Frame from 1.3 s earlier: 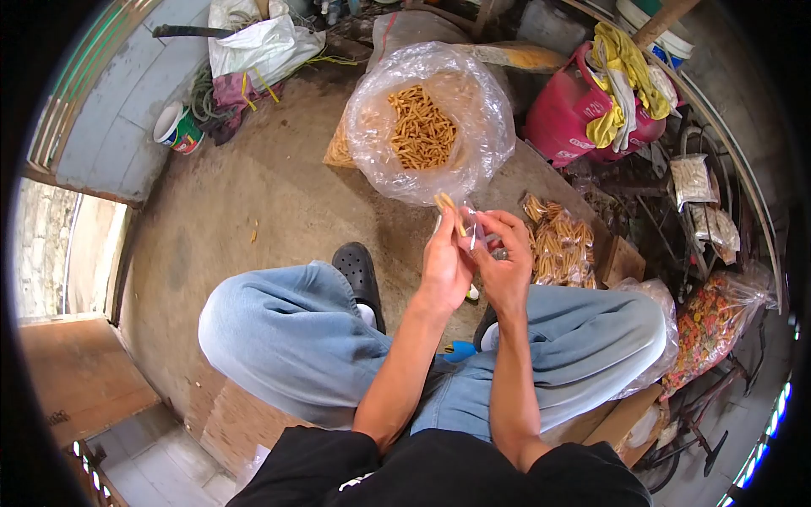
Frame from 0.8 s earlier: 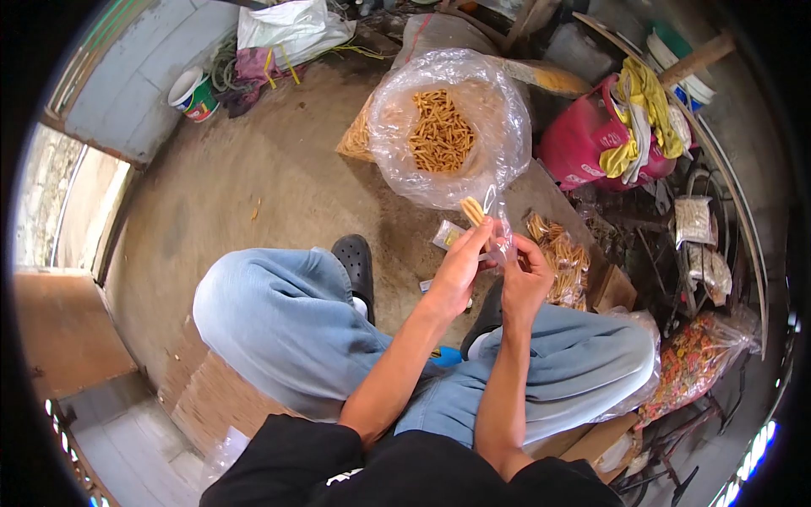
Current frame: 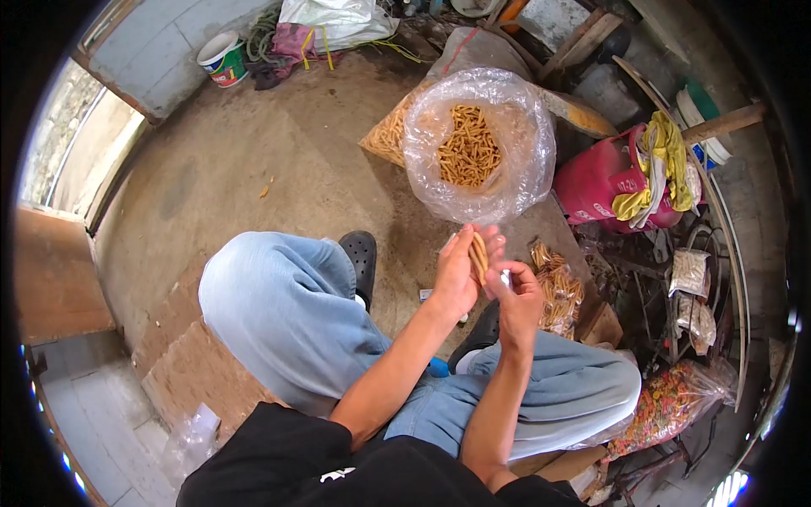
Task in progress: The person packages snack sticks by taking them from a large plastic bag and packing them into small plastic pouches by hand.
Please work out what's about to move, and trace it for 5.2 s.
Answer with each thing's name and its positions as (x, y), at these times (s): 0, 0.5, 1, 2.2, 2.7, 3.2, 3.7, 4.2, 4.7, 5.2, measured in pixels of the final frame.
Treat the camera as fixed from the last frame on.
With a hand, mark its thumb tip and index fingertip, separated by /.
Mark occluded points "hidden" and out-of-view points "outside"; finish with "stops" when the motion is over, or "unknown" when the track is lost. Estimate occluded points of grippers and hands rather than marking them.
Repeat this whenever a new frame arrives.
small clear plastic pouch: (492, 262) (466, 252) (465, 245) (476, 243) (497, 254) (494, 245) (494, 237) (487, 255) (491, 247) (498, 231)
bunch of yellow snack sticks: (478, 256) (450, 248) (447, 247) (446, 229) (461, 224) (464, 228) (464, 227) (457, 224) (469, 227) (479, 228)
pair of yellow snack sticks: hidden hidden hidden (481, 154) (542, 258) (505, 241) (525, 228) (522, 253) (498, 234) (489, 214)
left hand: (467, 226)/(481, 227) (433, 227)/(450, 222) (432, 227)/(448, 223) (433, 217)/(450, 210) (444, 210)/(461, 206) (446, 214)/(471, 204) (447, 214)/(465, 208) (442, 212)/(461, 204) (456, 218)/(478, 209) (471, 221)/(491, 214)
right hand: (490, 275)/(496, 262) (467, 174)/(469, 172) (448, 178)/(457, 175) (477, 160)/(476, 159) (542, 276)/(537, 265) (512, 257)/(512, 245) (519, 248)/(521, 235) (531, 279)/(530, 267) (513, 262)/(513, 253) (507, 252)/(513, 239)

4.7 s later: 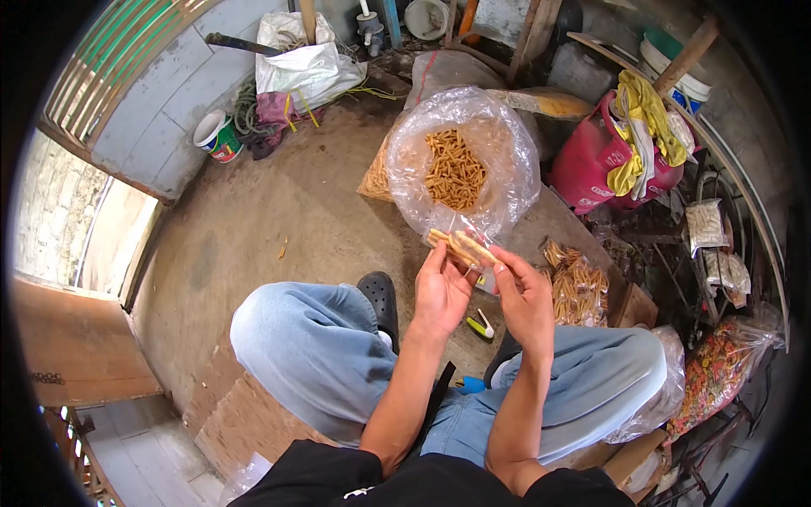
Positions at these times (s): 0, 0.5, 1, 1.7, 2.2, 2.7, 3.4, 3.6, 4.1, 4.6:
small clear plastic pouch: (474, 261) (476, 245) (472, 239) (469, 251) (470, 254) (468, 258) (462, 251) (465, 253) (462, 258) (459, 251)
bunch of yellow snack sticks: (451, 247) (459, 246) (457, 242) (456, 245) (457, 247) (458, 248) (447, 249) (445, 249) (435, 251) (443, 248)
pair of yellow snack sticks: (475, 247) (464, 231) (465, 232) (460, 234) (461, 235) (462, 240) hidden hidden hidden hidden
left hand: (437, 242)/(456, 229) (449, 242)/(468, 231) (434, 235)/(464, 227) (432, 239)/(440, 222) (433, 238)/(448, 226) (429, 238)/(449, 225) (423, 239)/(441, 228) (427, 240)/(445, 230) (421, 243)/(434, 234) (429, 239)/(443, 232)
right hand: (495, 270)/(495, 261) (489, 262)/(494, 248) (490, 259)/(496, 247) (483, 257)/(487, 249) (484, 254)/(487, 243) (487, 255)/(495, 252) (471, 265)/(472, 254) (464, 266)/(468, 254) (477, 248)/(478, 243) (432, 180)/(431, 176)

